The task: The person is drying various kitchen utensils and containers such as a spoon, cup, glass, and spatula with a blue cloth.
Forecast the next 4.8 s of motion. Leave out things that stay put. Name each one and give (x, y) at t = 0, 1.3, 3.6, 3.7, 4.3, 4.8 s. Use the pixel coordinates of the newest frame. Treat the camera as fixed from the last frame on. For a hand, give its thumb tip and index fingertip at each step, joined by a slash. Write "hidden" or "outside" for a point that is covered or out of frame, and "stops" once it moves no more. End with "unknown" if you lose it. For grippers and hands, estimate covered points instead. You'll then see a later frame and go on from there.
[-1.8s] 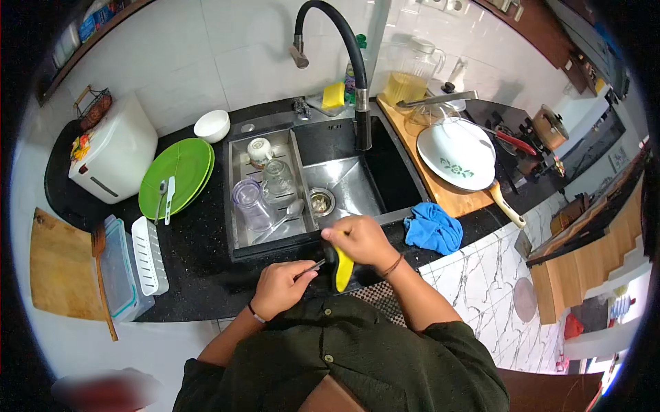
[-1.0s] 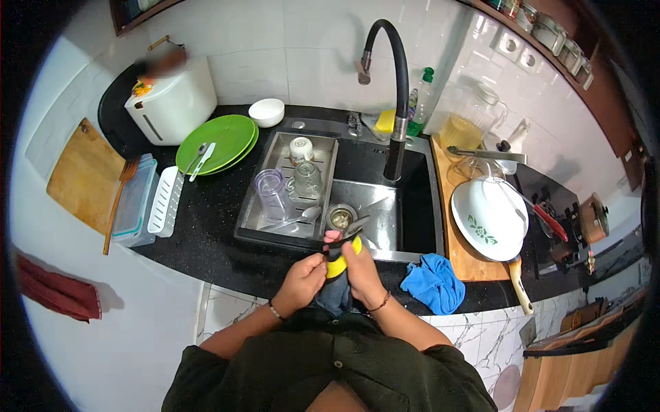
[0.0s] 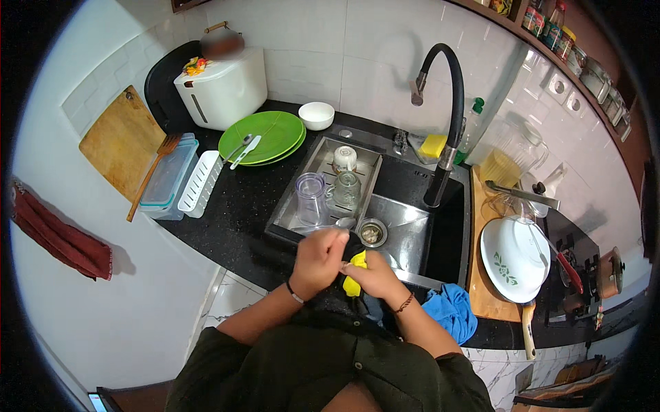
yellow and gray cloth: (356, 276) (343, 290) (298, 270) (306, 270) (304, 270) (332, 270)
metal spoon: hidden (326, 217) (228, 134) (235, 126) (255, 142) (254, 136)
left hand: (343, 236)/(342, 241) (332, 234)/(339, 235) (226, 154)/(232, 156) (227, 134)/(231, 133) (250, 142)/(249, 141) (246, 138)/(245, 136)
right hand: (339, 265)/(349, 275) (326, 281)/(331, 290) (282, 260)/(287, 271) (296, 254)/(297, 265) (294, 259)/(294, 270) (337, 247)/(327, 258)

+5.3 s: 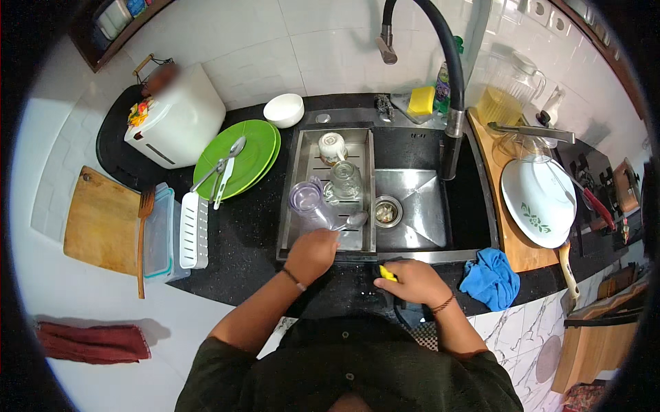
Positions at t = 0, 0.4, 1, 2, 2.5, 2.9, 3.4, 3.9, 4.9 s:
yellow and gray cloth: (395, 285) (389, 285) (390, 284) (396, 254) (422, 236) (401, 238) (391, 245) (417, 239) (388, 289)
metal spoon: (343, 225) (344, 221) (347, 221) (374, 235) (392, 246) (387, 259) (381, 274) (382, 265) (370, 251)
left hand: (335, 241)/(331, 240) (335, 227)/(332, 230) (335, 226)/(333, 225) (392, 266)/(393, 273) (382, 262)/(387, 267) (387, 257)/(385, 258) (390, 260)/(388, 264) (386, 257)/(384, 261) (362, 249)/(367, 247)
right hand: (378, 284)/(392, 278) (375, 287)/(386, 278) (375, 286)/(384, 276) (395, 251)/(402, 242) (417, 219)/(419, 214) (402, 245)/(405, 238) (397, 246)/(399, 241) (410, 222)/(414, 220) (375, 274)/(375, 280)

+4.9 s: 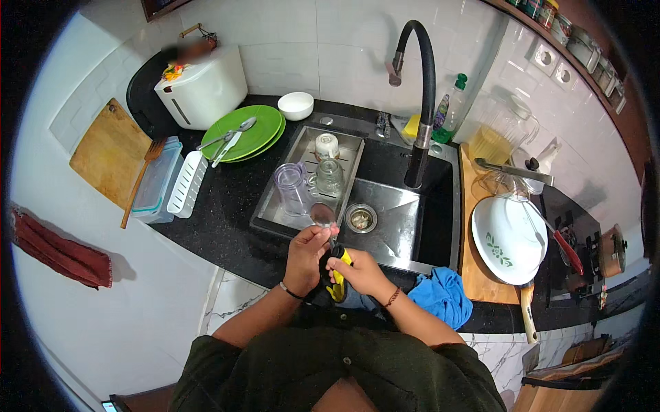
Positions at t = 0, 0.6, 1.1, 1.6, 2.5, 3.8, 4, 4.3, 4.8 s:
yellow and gray cloth: (339, 278) (350, 261) (345, 279) (353, 232) (347, 259) (323, 269) stops
metal spoon: (330, 236) (342, 223) (310, 221) (343, 245) (334, 234) (235, 130) (238, 133) (240, 132) (233, 135)
left hand: (323, 232)/(329, 232) (333, 228)/(341, 229) (306, 210)/(312, 214) (342, 251)/(347, 248) (335, 238)/(340, 236) (244, 130)/(244, 130) (246, 133)/(246, 133) (248, 136)/(248, 133) (306, 116)/(303, 113)
right hand: (330, 260)/(330, 267) (355, 221)/(342, 233) (350, 247)/(344, 252) (355, 241)/(356, 231) (353, 235)/(347, 242) (317, 263)/(330, 269) stops

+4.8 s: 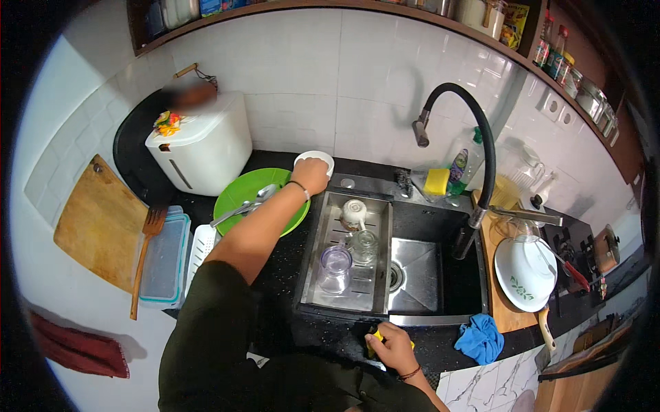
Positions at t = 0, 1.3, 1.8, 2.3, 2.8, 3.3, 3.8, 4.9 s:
yellow and gray cloth: (375, 344) (396, 314) (426, 330) (402, 336) (418, 341) (341, 323) (347, 342) (350, 325)
small white bowl: (315, 165) (398, 274) (421, 281) (392, 303) (363, 313) (352, 311) (345, 313) (355, 306)
left hand: (325, 178)/(321, 173) (380, 297)/(383, 293) (416, 291)/(430, 265) (367, 305)/(381, 292) (330, 305)/(362, 297) (330, 310)/(343, 297) (348, 330)/(345, 292) (325, 296)/(352, 296)
right hand: (367, 337)/(380, 338) (390, 317)/(394, 300) (440, 290)/(429, 295) (400, 339)/(403, 326) (455, 323)/(442, 304) (353, 351)/(343, 331) (354, 331)/(353, 317) (347, 344)/(346, 324)

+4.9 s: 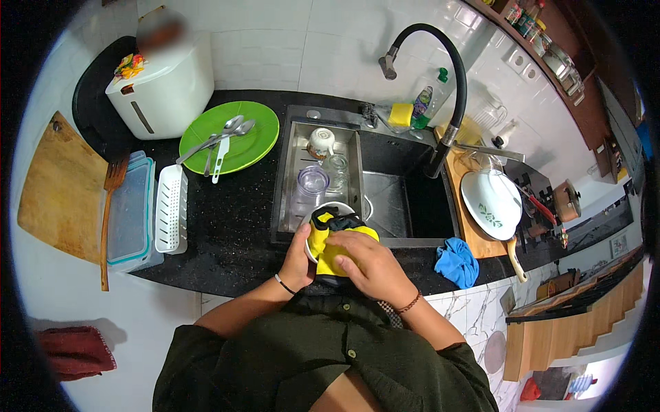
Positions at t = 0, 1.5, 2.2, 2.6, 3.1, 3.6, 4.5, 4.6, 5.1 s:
yellow and gray cloth: (336, 245) (365, 235) (379, 270) (388, 263) (378, 228) (368, 241) (387, 252) (401, 246) (392, 256)
small white bowl: (333, 231) (332, 234) (353, 239) (352, 251) (341, 234) (347, 249) (366, 270) (376, 265) (371, 272)
left hand: (301, 223)/(329, 221) (318, 231)/(329, 214) (315, 217)/(336, 212) (319, 237)/(343, 231) (335, 241)/(340, 230) (345, 255)/(349, 249) (365, 272)/(367, 268) (363, 275)/(365, 271) (378, 279)/(376, 268)
right hand: (335, 266)/(331, 244) (325, 244)/(325, 236) (366, 271)/(362, 252) (385, 243)/(364, 228) (366, 244)/(374, 227) (359, 232)/(354, 221) (380, 257)/(373, 246) (393, 238)/(381, 233) (388, 266)/(388, 250)

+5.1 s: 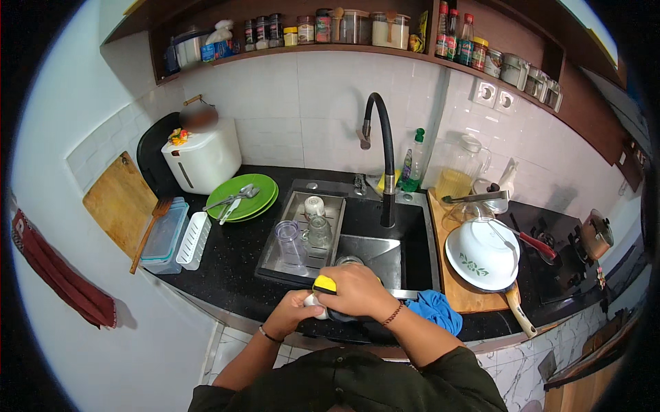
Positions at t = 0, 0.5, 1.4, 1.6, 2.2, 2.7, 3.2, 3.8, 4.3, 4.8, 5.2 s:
yellow and gray cloth: (327, 287) (355, 299) (327, 287) (334, 275) (329, 302) (312, 257) (302, 252) (301, 248) (305, 264) (361, 260) (339, 259)
small white bowl: (318, 304) (332, 271) (322, 300) (322, 293) (247, 253) (242, 247) (244, 243) (244, 244) (238, 241) stops
clear purple plastic cup: (292, 242) (292, 242) (292, 242) (292, 242) (292, 242) (292, 242) (292, 242) (287, 244) (286, 255) (301, 263) (312, 263)
left hand: (321, 309)/(326, 303) (307, 280)/(322, 265) (316, 292)/(323, 280) (311, 293)/(321, 282) (255, 269)/(254, 270) (250, 269)/(246, 266) (252, 265)/(247, 263) (251, 266)/(248, 262) (299, 281)/(286, 231) (292, 250)/(289, 237) (291, 251)/(317, 247)
right hand: (320, 294)/(327, 283) (359, 257)/(343, 259) (326, 297)/(317, 278) (332, 273)/(323, 265) (325, 286)/(322, 284) (312, 265)/(307, 227) (296, 255)/(288, 222) (295, 246)/(294, 222) (303, 265)/(298, 233) (368, 229)/(363, 236) (341, 282)/(351, 255)

